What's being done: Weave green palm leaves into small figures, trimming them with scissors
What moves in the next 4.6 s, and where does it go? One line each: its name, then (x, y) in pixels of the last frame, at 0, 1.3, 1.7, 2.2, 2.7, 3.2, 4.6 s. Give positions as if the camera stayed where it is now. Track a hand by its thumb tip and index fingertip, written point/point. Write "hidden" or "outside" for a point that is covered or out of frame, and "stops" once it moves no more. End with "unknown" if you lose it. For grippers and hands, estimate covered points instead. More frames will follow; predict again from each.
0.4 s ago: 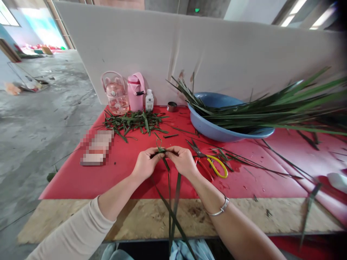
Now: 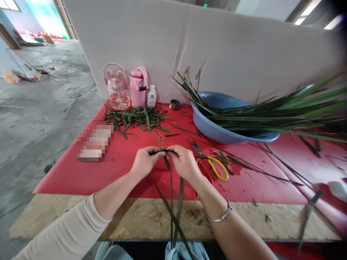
partly woven green palm leaf figure: (164, 152) (164, 150) (164, 153) (161, 151) (153, 159) (165, 154) (164, 153)
left hand: (166, 152)/(165, 152) (165, 150)/(165, 148) (165, 155)/(167, 153) (162, 150)/(163, 149) (156, 157)/(156, 160) (165, 155)/(167, 153) (165, 152)/(168, 150)
right hand: (169, 152)/(165, 153) (169, 153)/(165, 155) (169, 154)/(164, 157) (166, 155)/(161, 158) (185, 141)/(185, 135) (166, 158)/(166, 154) (168, 158)/(165, 161)

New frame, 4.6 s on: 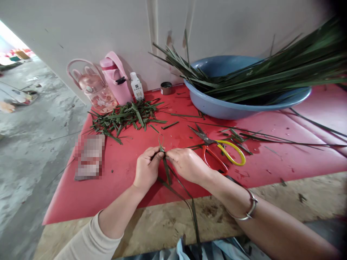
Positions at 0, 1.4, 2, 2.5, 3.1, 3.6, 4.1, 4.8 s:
partly woven green palm leaf figure: (163, 152) (164, 154) (164, 151) (165, 152) (164, 148) (170, 145) (168, 151) (169, 161)
left hand: (163, 152)/(166, 148) (167, 157)/(170, 153) (165, 153)/(168, 149) (166, 154)/(170, 151) (164, 153)/(164, 145) (137, 182)/(135, 163) (169, 149)/(163, 154) (170, 160)/(169, 167)
right hand: (169, 157)/(166, 161) (166, 159)/(161, 157) (167, 153)/(171, 157) (168, 152)/(166, 155) (167, 147)/(165, 150) (174, 146)/(169, 147) (175, 150)/(171, 143) (172, 156)/(167, 157)

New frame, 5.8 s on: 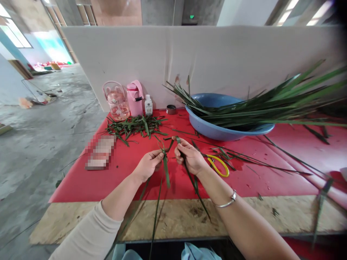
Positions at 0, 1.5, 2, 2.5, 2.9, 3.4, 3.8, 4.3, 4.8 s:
left hand: (166, 154)/(168, 155) (162, 151)/(162, 153) (162, 150)/(163, 152) (165, 154)/(162, 148) (153, 145)/(156, 142) (165, 159)/(166, 157) (169, 159)/(167, 150) (161, 150)/(159, 154) (165, 157)/(166, 153)
right hand: (177, 145)/(172, 139) (200, 137)/(201, 133) (169, 151)/(168, 151) (167, 153)/(165, 151) (164, 159)/(166, 159) (172, 154)/(168, 154) (169, 156)/(168, 158) (170, 156)/(170, 149) (168, 155)/(169, 160)

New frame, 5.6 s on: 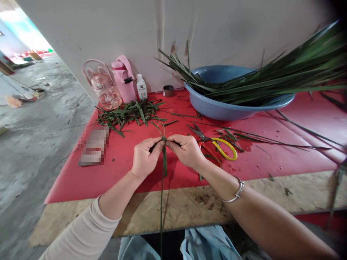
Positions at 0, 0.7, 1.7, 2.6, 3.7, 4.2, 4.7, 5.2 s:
partly woven green palm leaf figure: (164, 142) (164, 144) (165, 148) (154, 139) (160, 138) (164, 139) (162, 135) (149, 134)
left hand: (163, 143)/(166, 140) (166, 145)/(165, 145) (167, 150)/(164, 151) (155, 140)/(160, 133) (160, 141)/(162, 135) (163, 143)/(162, 144) (160, 140)/(157, 130) (149, 134)/(150, 129)
right hand: (167, 142)/(164, 146) (167, 145)/(166, 149) (169, 142)/(167, 142) (171, 129)/(167, 123) (162, 136)/(168, 131) (165, 135)/(167, 135) (164, 136)/(164, 134) (160, 146)/(160, 125)

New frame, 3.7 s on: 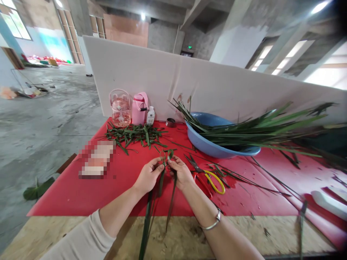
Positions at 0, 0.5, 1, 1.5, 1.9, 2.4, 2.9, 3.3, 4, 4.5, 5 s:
partly woven green palm leaf figure: (165, 162) (168, 164) (166, 159) (155, 157) (162, 163) (162, 162) (167, 165) (164, 163) (165, 165) (163, 164) (165, 167)
left hand: (166, 165)/(166, 160) (168, 167)/(165, 168) (166, 164)/(161, 154) (157, 157)/(156, 152) (163, 162)/(164, 158) (162, 163)/(162, 156) (169, 168)/(165, 156) (164, 166)/(162, 156) (168, 167)/(168, 160) (166, 166)/(165, 161) (167, 169)/(169, 166)
right hand: (168, 161)/(171, 157) (169, 160)/(171, 160) (168, 161)/(168, 159) (166, 170)/(166, 151) (165, 166)/(163, 166) (166, 169)/(159, 161) (169, 165)/(165, 167) (167, 168)/(158, 165) (168, 168)/(165, 174) (166, 165)/(163, 168) (168, 167)/(164, 169)

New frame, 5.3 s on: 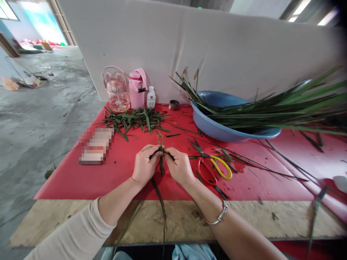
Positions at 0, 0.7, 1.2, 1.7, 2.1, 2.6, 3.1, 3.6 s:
partly woven green palm leaf figure: (162, 151) (167, 151) (167, 149) (167, 149) (168, 149) (171, 153) (163, 148) (168, 151)
left hand: (162, 152)/(166, 149) (166, 152)/(169, 150) (166, 152)/(167, 150) (167, 150)/(167, 146) (169, 150)/(168, 147) (158, 142)/(167, 144) (167, 150)/(166, 145) (169, 154)/(171, 148)
right hand: (165, 154)/(160, 155) (169, 152)/(166, 153) (169, 150)/(166, 151) (168, 150)/(168, 151) (169, 150)/(167, 150) (169, 152)/(168, 152) (176, 143)/(171, 148) (172, 151)/(170, 150)

